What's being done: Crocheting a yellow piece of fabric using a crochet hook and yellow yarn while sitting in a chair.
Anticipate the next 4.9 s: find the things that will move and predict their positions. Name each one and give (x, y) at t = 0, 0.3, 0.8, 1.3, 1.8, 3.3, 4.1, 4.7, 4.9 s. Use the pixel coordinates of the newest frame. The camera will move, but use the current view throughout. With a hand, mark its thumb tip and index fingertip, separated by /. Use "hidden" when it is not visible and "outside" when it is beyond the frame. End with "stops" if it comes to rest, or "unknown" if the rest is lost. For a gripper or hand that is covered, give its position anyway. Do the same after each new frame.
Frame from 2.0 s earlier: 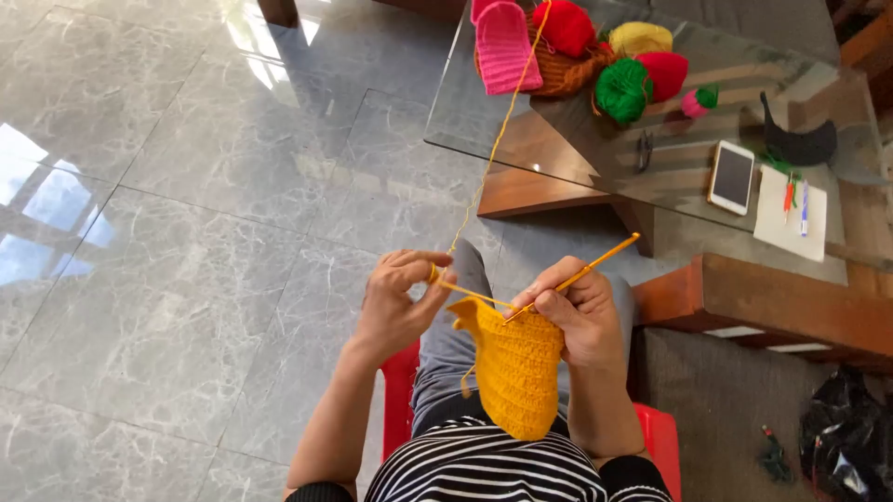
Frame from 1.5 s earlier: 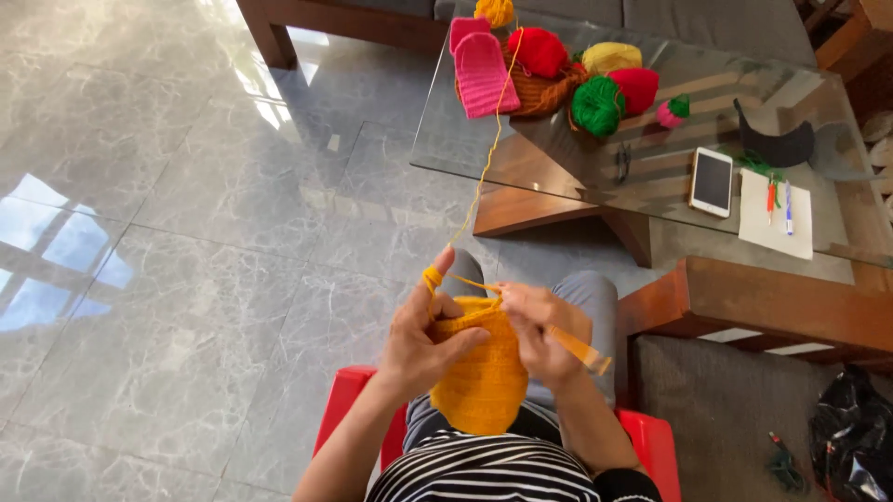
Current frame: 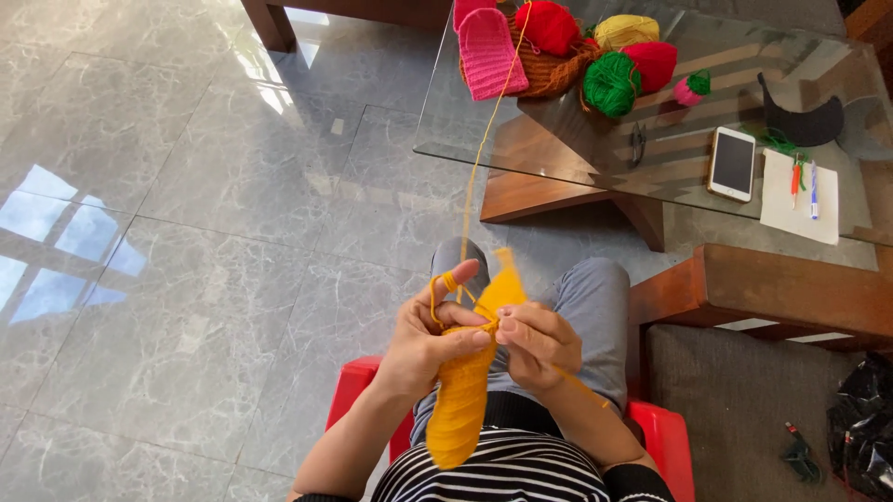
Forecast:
yellow crocheted piece: (463, 376) (460, 385) (459, 381) (458, 391) (461, 382) (465, 392) (462, 397) (439, 397) (436, 398)
orange crochet hook: (541, 356) (559, 348) (545, 324) (549, 315) (534, 333) (540, 320) (545, 305) (557, 330) (559, 340)
left hand: (496, 341)/(478, 264) (478, 340)/(467, 278) (463, 324)/(460, 286) (472, 333)/(474, 297) (483, 329)/(471, 282) (489, 347)/(463, 257) (482, 346)/(447, 252) (474, 365)/(463, 257) (467, 361)/(466, 269)
right hand: (497, 330)/(500, 328) (514, 336)/(512, 330) (506, 317)/(504, 316) (511, 318)/(504, 316) (496, 328)/(488, 311) (526, 317)/(521, 315) (542, 307)/(529, 305) (543, 333)/(533, 327) (542, 342)/(530, 338)

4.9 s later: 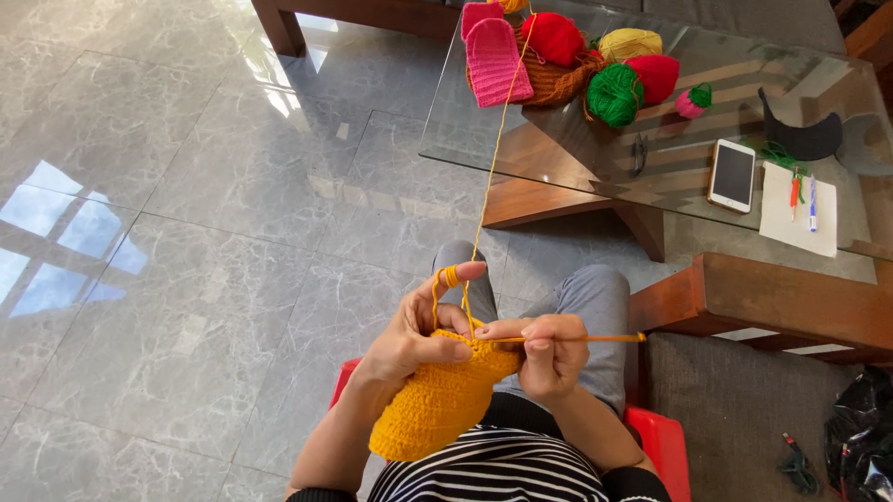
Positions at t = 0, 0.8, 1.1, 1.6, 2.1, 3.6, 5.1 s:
yellow crocheted piece: (438, 393) (438, 392) (439, 394) (455, 401) (470, 387) (433, 407) (468, 381)
orange crochet hook: (561, 339) (564, 345) (557, 326) (546, 343) (525, 341) (560, 323) (552, 303)
left hand: (470, 358)/(471, 268) (471, 355)/(478, 283) (473, 360)/(479, 278) (490, 356)/(477, 266) (481, 329)/(447, 260) (471, 372)/(490, 316) (479, 341)/(483, 310)
right hand: (545, 340)/(533, 336) (544, 348)/(535, 341) (548, 333)/(537, 332) (513, 344)/(510, 342) (482, 317)/(482, 310) (551, 335)/(530, 338) (550, 301)/(536, 304)

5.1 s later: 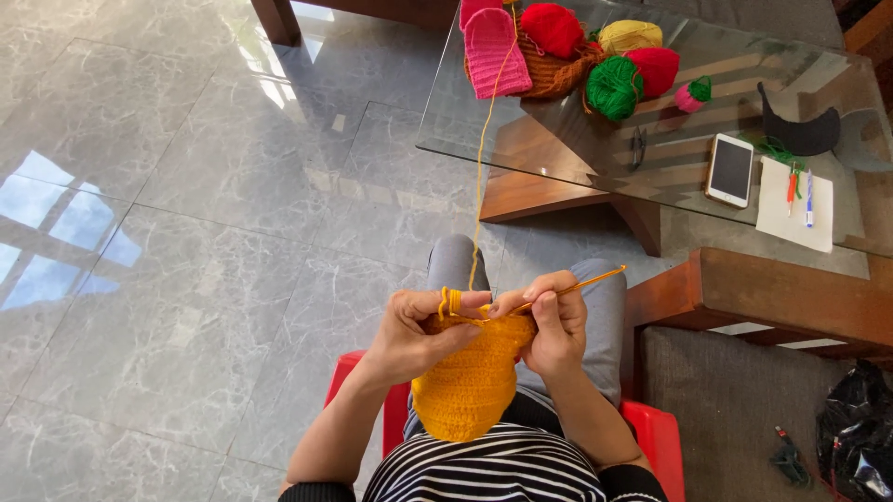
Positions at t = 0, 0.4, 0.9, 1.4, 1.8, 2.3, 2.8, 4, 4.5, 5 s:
yellow crocheted piece: (467, 374) (469, 370) (476, 370) (461, 370) (460, 378) (469, 385) (469, 377) (454, 397) (483, 382) (466, 389)
orange crochet hook: (553, 296) (544, 316) (527, 353) (554, 326) (545, 316) (530, 315) (518, 326) (555, 317) (520, 342) (553, 348)
left hand: (479, 334)/(482, 303) (468, 326)/(477, 300) (497, 332)/(480, 259) (468, 321)/(472, 298) (463, 327)/(471, 311) (492, 332)/(473, 275) (478, 319)/(426, 237) (483, 348)/(484, 269) (479, 325)/(448, 253) (493, 339)/(464, 247)
right hand: (551, 294)/(536, 297) (516, 314)/(510, 313) (498, 340)/(499, 329) (545, 324)/(525, 319) (545, 310)/(532, 312) (506, 314)/(498, 315) (483, 311)/(487, 304) (552, 318)/(533, 320) (487, 315)/(483, 312) (522, 340)/(509, 328)

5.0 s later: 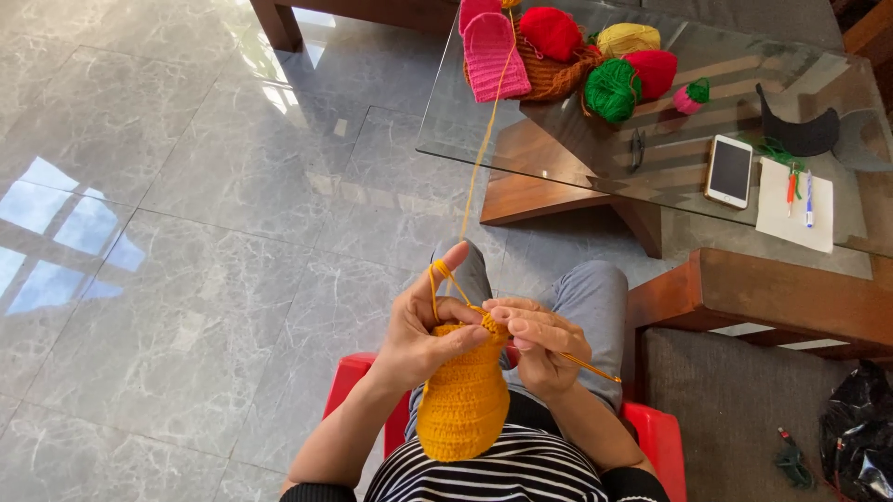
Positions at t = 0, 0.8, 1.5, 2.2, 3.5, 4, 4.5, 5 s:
yellow crocheted piece: (465, 389) (429, 402) (438, 397) (467, 366) (568, 182) (536, 310) (550, 409) (554, 393)
orange crochet hook: (550, 347) (574, 342) (558, 317) (533, 296) (620, 127) (605, 242) (628, 325) (617, 409)
left hand: (491, 339)/(462, 248) (473, 363)/(494, 293) (478, 349)/(489, 292) (482, 308)/(482, 278) (557, 156)/(564, 93) (543, 285)/(516, 212) (542, 385)/(539, 350) (539, 376)/(526, 324)
right hand: (519, 339)/(506, 328) (557, 348)/(537, 339) (551, 322)/(529, 322) (519, 292)/(508, 294) (593, 127)/(583, 128) (601, 242)/(581, 242) (628, 326)/(604, 326) (559, 387)/(561, 382)

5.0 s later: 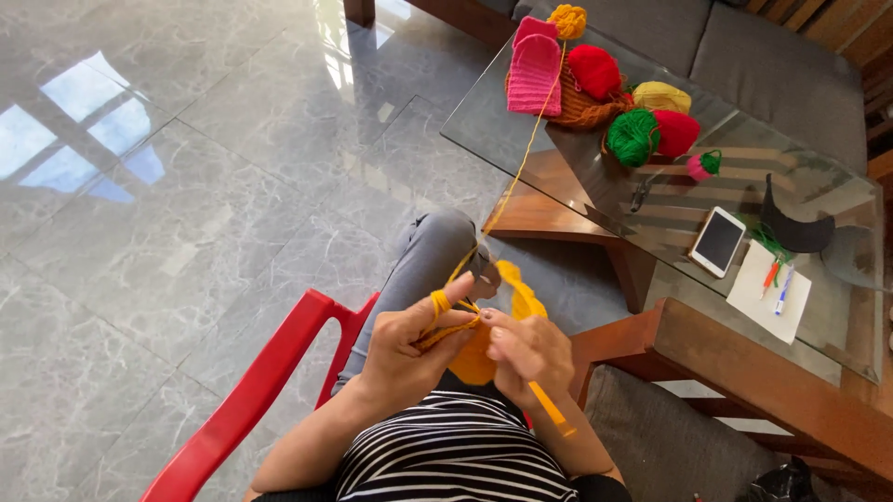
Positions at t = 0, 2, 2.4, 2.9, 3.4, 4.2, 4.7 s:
yellow crocheted piece: (477, 349) (523, 410) (518, 406) (498, 382) (491, 375) (477, 378) (473, 385)
orange crochet hook: (526, 376) (577, 346) (562, 335) (576, 363) (555, 371) (576, 360) (569, 329)
left hand: (471, 333)/(472, 281) (448, 300)/(416, 262) (480, 414)/(454, 240) (501, 341)/(439, 238) (499, 332)/(434, 237) (479, 348)/(449, 240) (480, 349)/(485, 260)
right hand: (484, 346)/(486, 340) (577, 348)/(558, 353) (555, 339)/(538, 343) (549, 353)/(544, 340) (523, 345)/(519, 340) (552, 353)/(548, 340) (562, 332)/(545, 327)

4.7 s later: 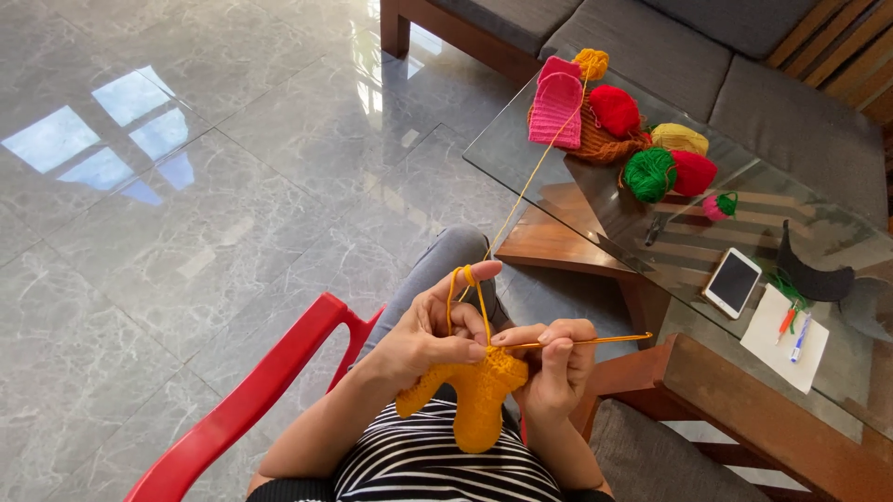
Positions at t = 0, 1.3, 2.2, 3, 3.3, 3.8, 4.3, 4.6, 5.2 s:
yellow crocheted piece: (474, 389) (487, 359) (478, 373) (469, 382) (489, 364) (507, 377) (480, 385) (475, 380) (484, 373)
orange crochet hook: (572, 342) (528, 375) (561, 349) (566, 333) (559, 327) (563, 329) (560, 324) (568, 325) (562, 355)
left hand: (484, 352)/(495, 269) (497, 337)/(477, 270) (482, 333)/(458, 250) (484, 341)/(493, 303) (483, 341)/(494, 315) (491, 381)/(482, 263) (484, 352)/(492, 292) (474, 350)/(480, 332) (470, 339)/(476, 325)
right hand: (566, 344)/(549, 339) (504, 347)/(510, 344) (542, 346)/(529, 331) (558, 337)/(536, 332) (549, 321)/(535, 317) (537, 321)/(527, 325) (568, 328)/(545, 322) (567, 327)/(546, 326) (534, 345)/(524, 339)

